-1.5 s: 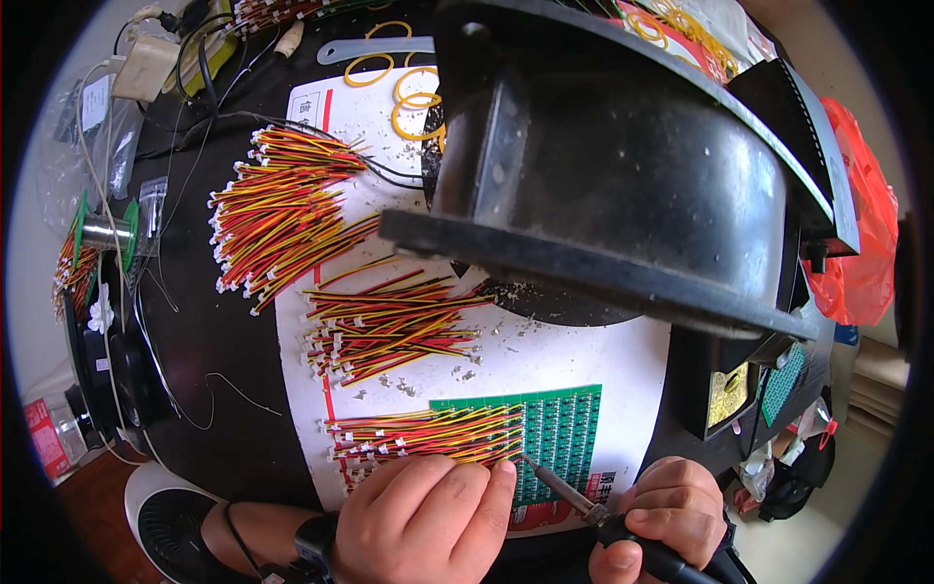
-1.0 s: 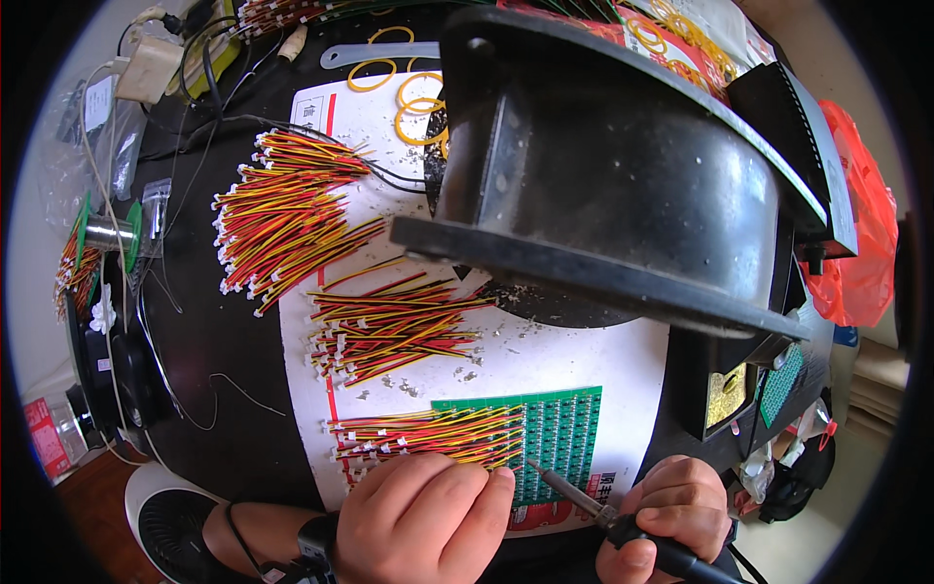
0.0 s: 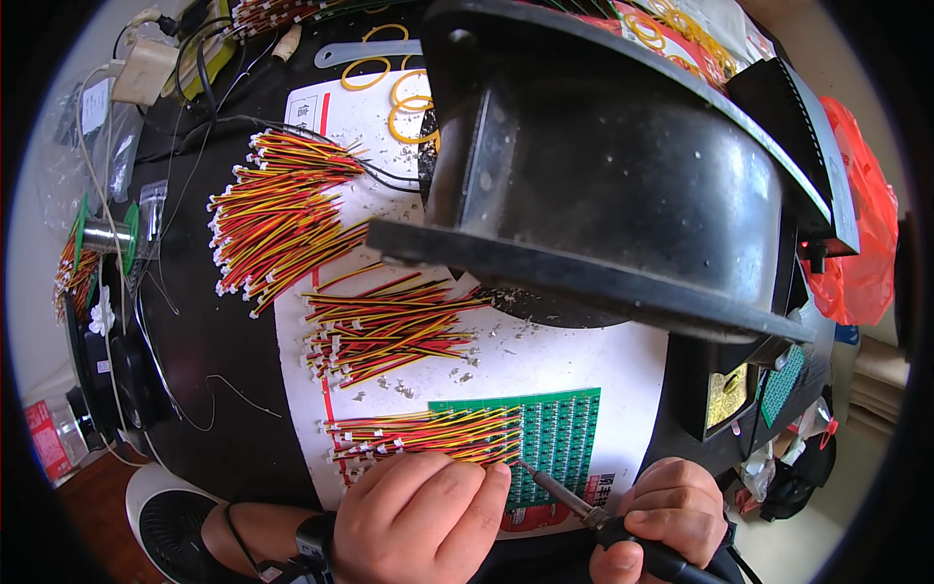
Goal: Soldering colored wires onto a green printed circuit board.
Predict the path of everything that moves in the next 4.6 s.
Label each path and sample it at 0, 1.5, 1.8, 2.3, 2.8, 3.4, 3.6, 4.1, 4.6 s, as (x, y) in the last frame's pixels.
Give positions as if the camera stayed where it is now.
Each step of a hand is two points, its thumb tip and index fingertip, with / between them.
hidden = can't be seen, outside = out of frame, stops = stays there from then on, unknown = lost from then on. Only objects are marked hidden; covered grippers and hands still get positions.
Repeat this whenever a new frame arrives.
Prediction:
black-handled soldering iron: (616, 531) (647, 538) (656, 544) (657, 541) (650, 539) (627, 538) (628, 542) (617, 535) (635, 549)
red, yellow and black wire lead: hidden hidden (375, 370) (394, 412) (481, 518) (490, 471) (498, 471) stops
left hand: (487, 492)/(494, 474) (347, 379)/(344, 354) (335, 375)/(334, 370) (382, 431)/(379, 425) (449, 490)/(470, 494) (487, 491)/(502, 482) (488, 492)/(507, 481) (480, 491)/(503, 474) (484, 492)/(499, 477)
right hand: (612, 546)/(643, 517) (663, 552)/(680, 515) (666, 553)/(683, 521) (645, 545)/(665, 510) (635, 543)/(660, 512) (623, 547)/(653, 516) (622, 550)/(650, 521) (609, 548)/(641, 520) (634, 563)/(660, 529)

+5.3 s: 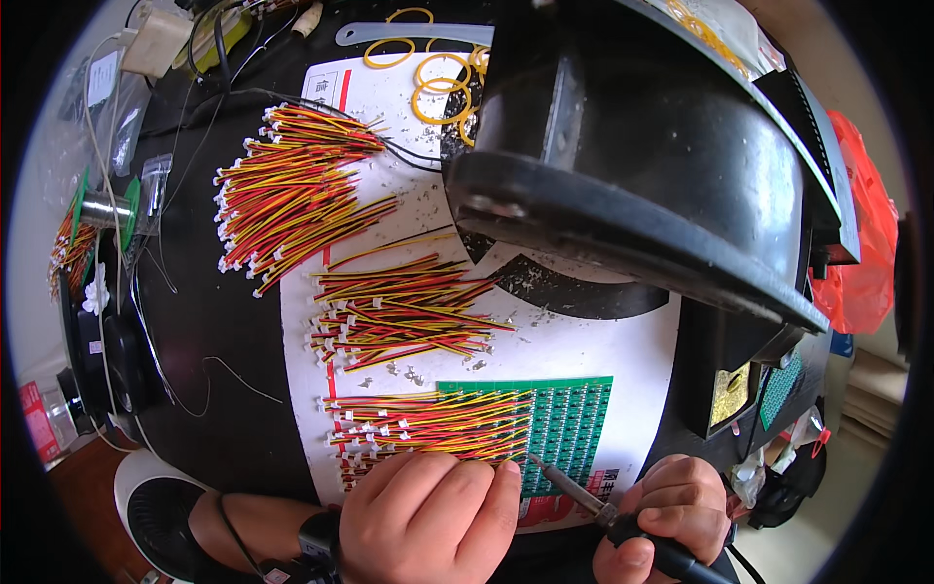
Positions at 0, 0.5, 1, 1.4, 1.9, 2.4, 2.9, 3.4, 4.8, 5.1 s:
black-handled soldering iron: (625, 529) (622, 527) (630, 528) (623, 527) (620, 527) (629, 529) (656, 537) (652, 537) (626, 523) (628, 527)
red, yellow and black wire lead: hidden hidden hidden hidden hidden hidden hidden (373, 390) (489, 454) (493, 455)
left hand: (497, 485)/(502, 474) (499, 488)/(503, 473) (499, 487)/(504, 471) (495, 482)/(503, 469) (493, 482)/(502, 467) (491, 479)/(499, 468) (388, 413)/(399, 397) (330, 419)/(326, 410) (486, 481)/(507, 473) (483, 483)/(505, 469)
right hand: (623, 545)/(655, 513) (619, 542)/(648, 510) (627, 545)/(657, 513) (610, 546)/(643, 514) (603, 546)/(638, 517) (635, 546)/(662, 514) (658, 547)/(680, 513) (652, 543)/(678, 512) (624, 539)/(658, 507) (625, 539)/(657, 510)

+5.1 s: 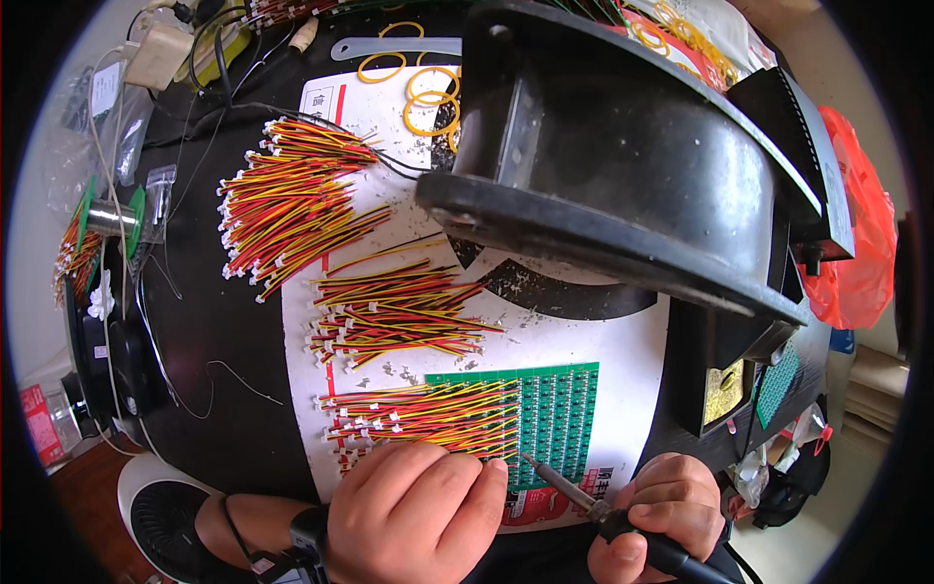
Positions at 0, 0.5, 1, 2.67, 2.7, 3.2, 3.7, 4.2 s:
right hand: (615, 538)/(646, 509) (592, 544)/(629, 514) (626, 548)/(651, 518) (623, 547)/(652, 517) (621, 545)/(651, 516) (600, 542)/(635, 514) (590, 544)/(623, 519) (633, 548)/(657, 517)

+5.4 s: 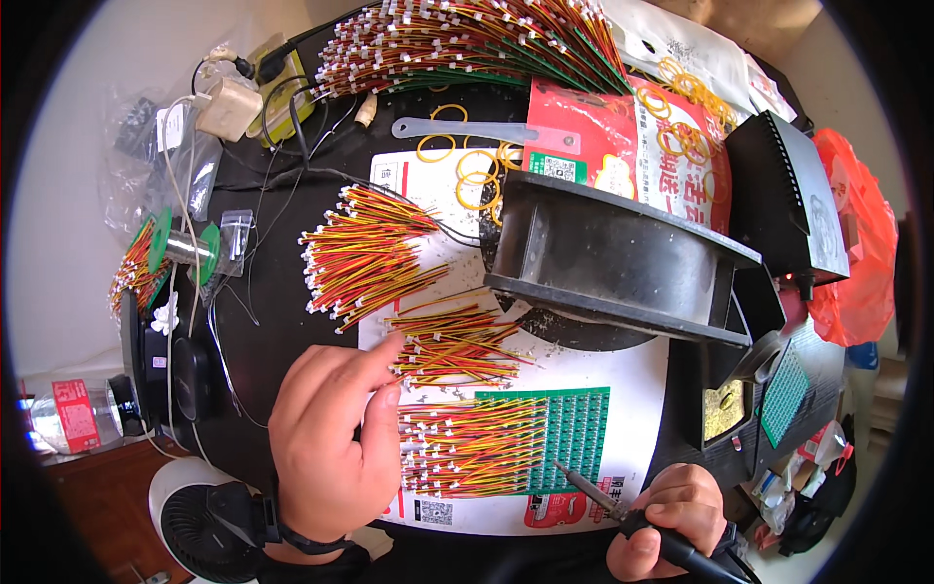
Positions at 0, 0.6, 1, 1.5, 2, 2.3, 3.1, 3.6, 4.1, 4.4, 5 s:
black-handled soldering iron: (642, 527) (637, 528) (630, 525) (626, 521) (615, 521) (613, 524) (611, 521) (622, 522) stops
red, yellow and black wire lead: (435, 375) (508, 529) (537, 525) (523, 473) (516, 466) stops
left hand: (390, 390)/(395, 374) (483, 496)/(508, 496) (504, 501)/(523, 492) (512, 495)/(531, 481) (511, 493)/(526, 475) (508, 493)/(523, 476) (510, 495)/(520, 476) (512, 487)/(529, 471) stops
right hand: (636, 534)/(660, 510) (632, 531)/(656, 508) (629, 532)/(656, 507) (624, 528)/(647, 505) (614, 527)/(638, 507) (612, 530)/(637, 510) (609, 529)/(635, 509) (631, 533)/(651, 513) (612, 528)/(637, 504) (613, 529)/(637, 507) (629, 534)/(648, 510)

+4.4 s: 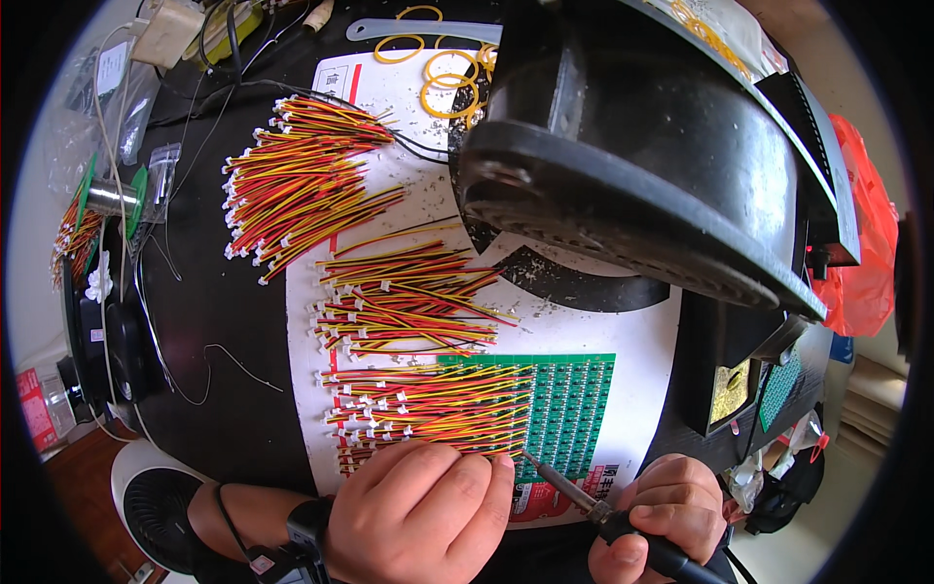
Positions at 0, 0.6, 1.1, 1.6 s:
right hand: (615, 538)/(643, 511) (636, 546)/(657, 514) (621, 539)/(651, 511) (611, 540)/(640, 516)

